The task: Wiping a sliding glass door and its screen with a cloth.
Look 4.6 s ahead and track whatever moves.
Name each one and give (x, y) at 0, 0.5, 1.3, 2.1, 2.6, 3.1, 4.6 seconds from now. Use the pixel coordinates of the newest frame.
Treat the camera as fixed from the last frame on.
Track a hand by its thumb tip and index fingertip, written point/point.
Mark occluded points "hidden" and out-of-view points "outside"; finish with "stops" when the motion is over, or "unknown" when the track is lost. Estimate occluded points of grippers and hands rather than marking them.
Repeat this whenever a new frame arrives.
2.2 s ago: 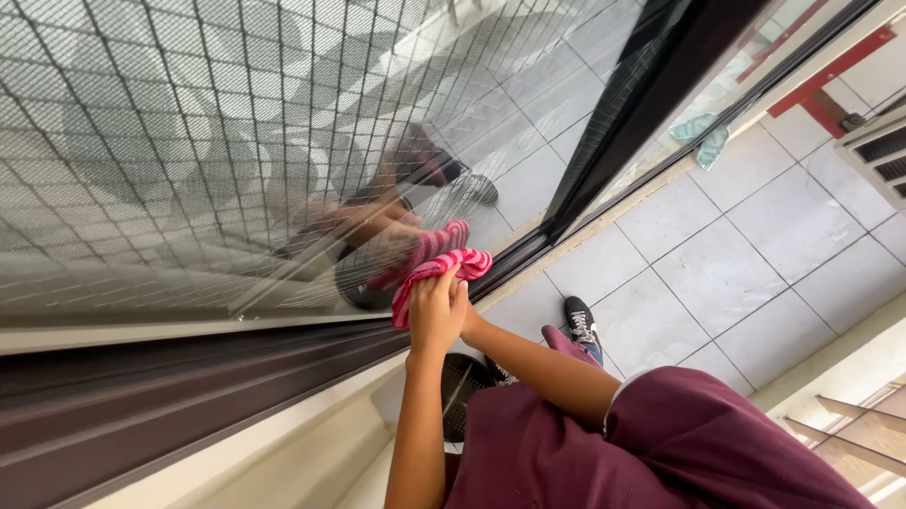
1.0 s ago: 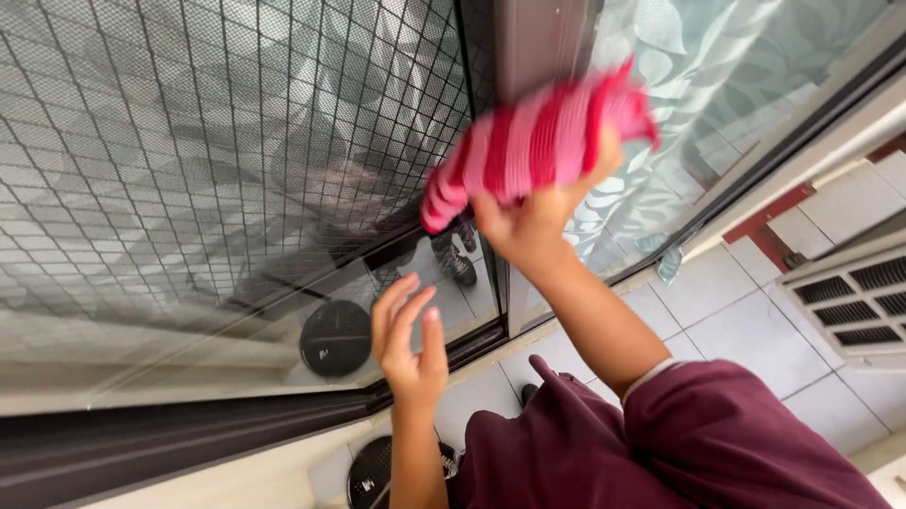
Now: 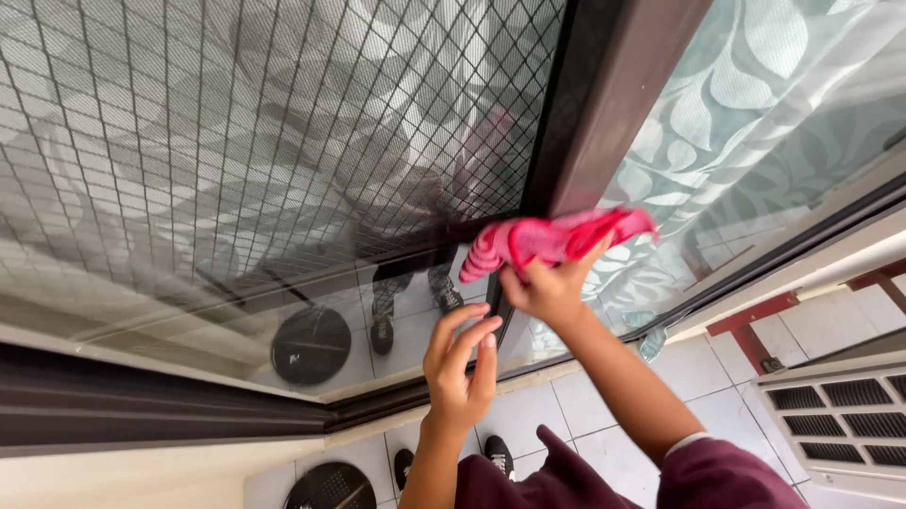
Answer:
pink and red striped cloth: (549, 239) (512, 251) (475, 106) hidden hidden hidden (514, 267)
left hand: (487, 335)/(494, 321) (441, 329)/(452, 318) (431, 281)/(432, 252) unknown
right hand: (508, 262)/(518, 247) (482, 264)/(483, 240) (438, 173)/(449, 99) unknown

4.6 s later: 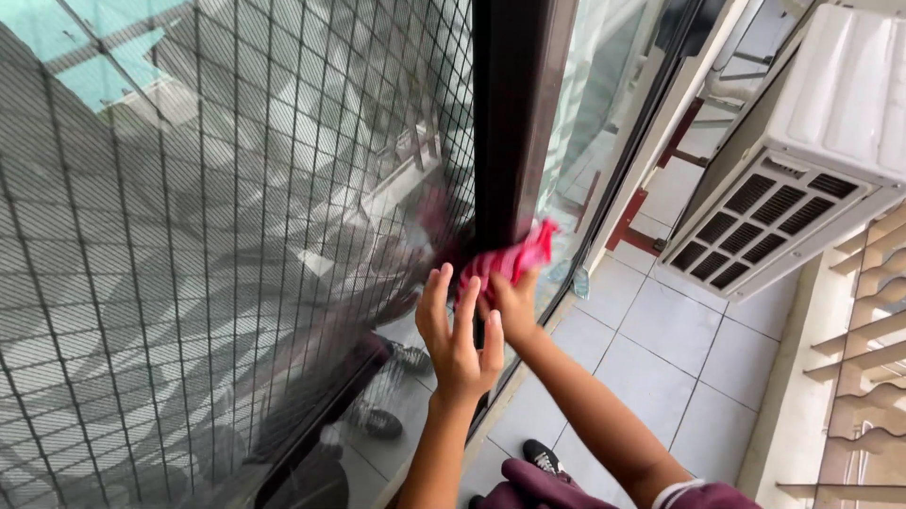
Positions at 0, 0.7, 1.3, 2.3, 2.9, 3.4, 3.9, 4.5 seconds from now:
pink and red striped cloth: (505, 263) (506, 258) (497, 258) (569, 280) (518, 306) (540, 326) (554, 296) (548, 317)
left hand: (493, 314)/(470, 279) (494, 315)/(482, 281) (482, 325)/(468, 298) (557, 362)/(539, 319) (549, 393)/(530, 340) (569, 404)/(557, 351) (576, 404)/(570, 351) (581, 419)/(576, 373)
right hand: (479, 285)/(491, 261) (478, 295)/(482, 267) (466, 316)/(472, 287) (521, 312)/(536, 289) (494, 337)/(510, 308) (500, 359)/(511, 335) (508, 340)/(523, 310) (510, 366)/(517, 336)

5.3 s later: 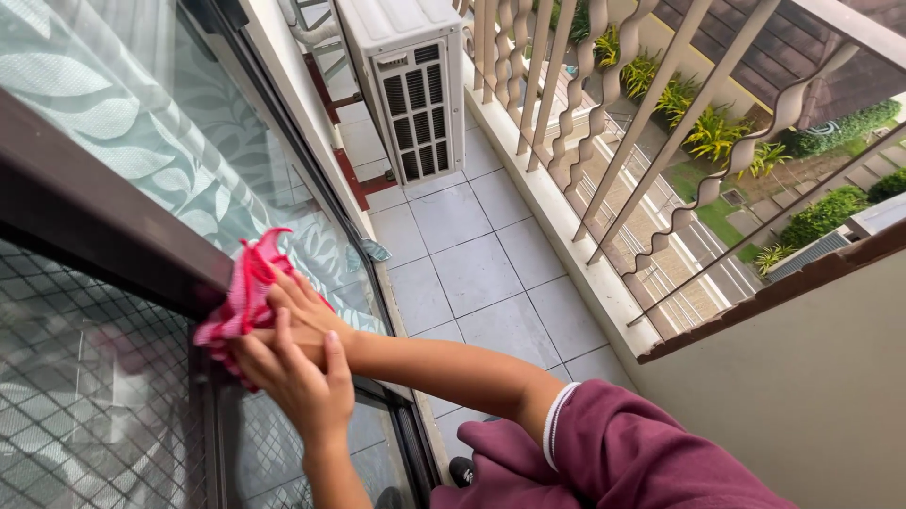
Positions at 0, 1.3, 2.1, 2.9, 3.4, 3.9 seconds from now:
pink and red striped cloth: (251, 294) (243, 302) (251, 302) (231, 311) (150, 250) (256, 304)
left hand: (335, 335)/(281, 311) (336, 331)/(265, 308) (332, 331)/(269, 302) (319, 343)/(268, 313) (252, 313)/(171, 282) (317, 342)/(278, 310)
right hand: (264, 352)/(252, 333) (263, 355)/(243, 329) (253, 364)/(242, 333) (194, 354)/(168, 325) (140, 335)/(115, 296) (244, 351)/(235, 328)

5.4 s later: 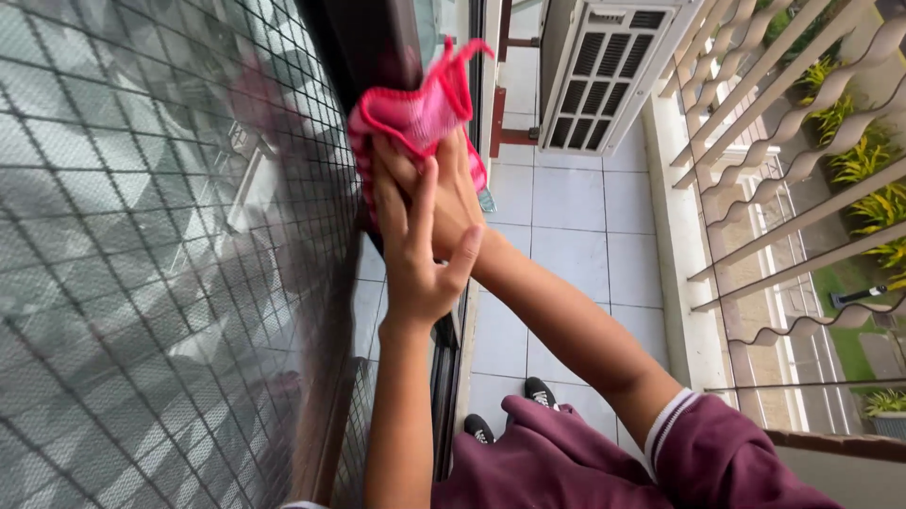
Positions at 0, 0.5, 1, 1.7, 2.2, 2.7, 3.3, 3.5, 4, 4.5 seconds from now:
pink and red striped cloth: (419, 122) (409, 156) (414, 155) (410, 181) (484, 155) outside (474, 14) (460, 73) outside outside
left hand: (480, 232)/(429, 166) (475, 240)/(436, 189) (479, 252)/(447, 206) (479, 292)/(445, 243) (480, 231)/(466, 202) (486, 152)/(420, 121) (484, 144)/(418, 135) (499, 147)/(469, 139) outside outside
right hand: (379, 199)/(379, 143) (379, 217)/(380, 176) (383, 232)/(381, 199) (370, 257)/(367, 225) (446, 222)/(461, 186) (463, 13)/outside (462, 63)/(458, 13) (465, 106)/(448, 87) outside outside

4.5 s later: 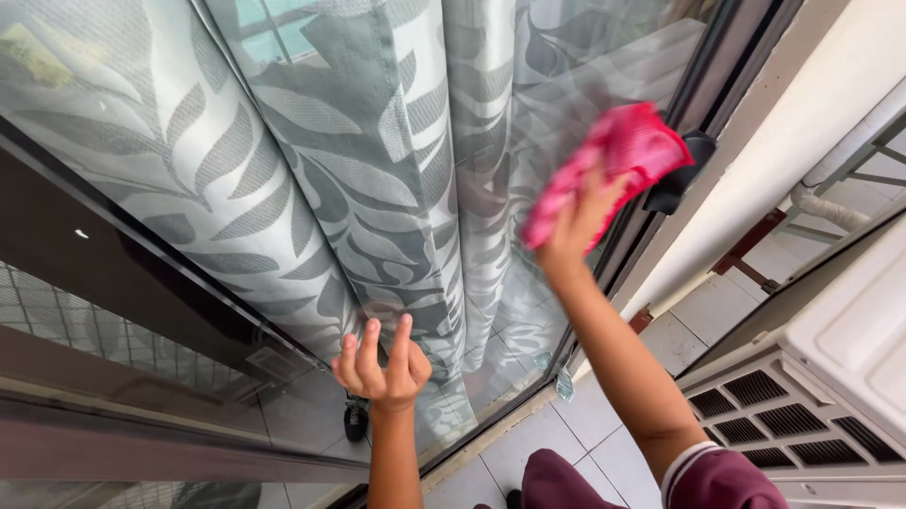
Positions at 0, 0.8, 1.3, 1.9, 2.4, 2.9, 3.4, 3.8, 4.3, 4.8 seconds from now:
pink and red striped cloth: (609, 167) (426, 303) (387, 310) (368, 204) (286, 227) (378, 268) outside outside (193, 227) outside
left hand: (398, 336)/(406, 318) (408, 343)/(402, 331) (404, 375)/(377, 363) (390, 422)/(361, 416) (373, 437)/(339, 437) (331, 401)/(300, 395) (168, 302)/(102, 262) (128, 330)/(47, 278) (214, 339)/(124, 280) (203, 313)/(116, 241)
right hand: (557, 199)/(579, 163) (415, 326)/(399, 302) (373, 342)/(370, 327) (329, 284)/(313, 250) (306, 310)/(297, 295) (383, 304)/(368, 290) (351, 47)/outside (318, 12)/outside (199, 308)/(102, 253) unknown

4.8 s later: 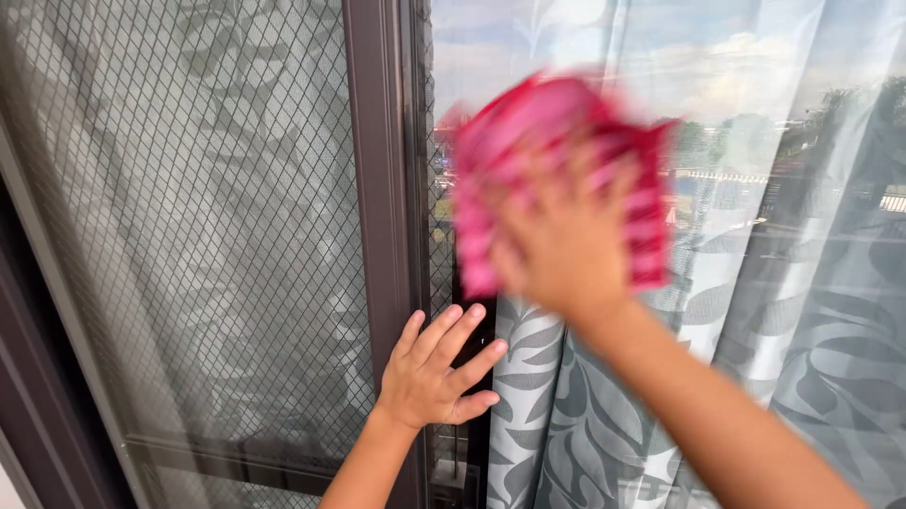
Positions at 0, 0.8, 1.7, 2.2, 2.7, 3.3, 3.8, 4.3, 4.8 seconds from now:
pink and red striped cloth: (561, 181) outside (479, 99) outside outside outside outside outside outside
left hand: (500, 392)/(503, 339) (496, 384)/(492, 327) (563, 321)/(543, 276) (637, 326)/(635, 272) (674, 328)/(658, 281) outside outside outside outside
right hand: (503, 232)/(497, 174) (413, 16)/outside (463, 121)/(456, 56) outside outside outside outside outside outside

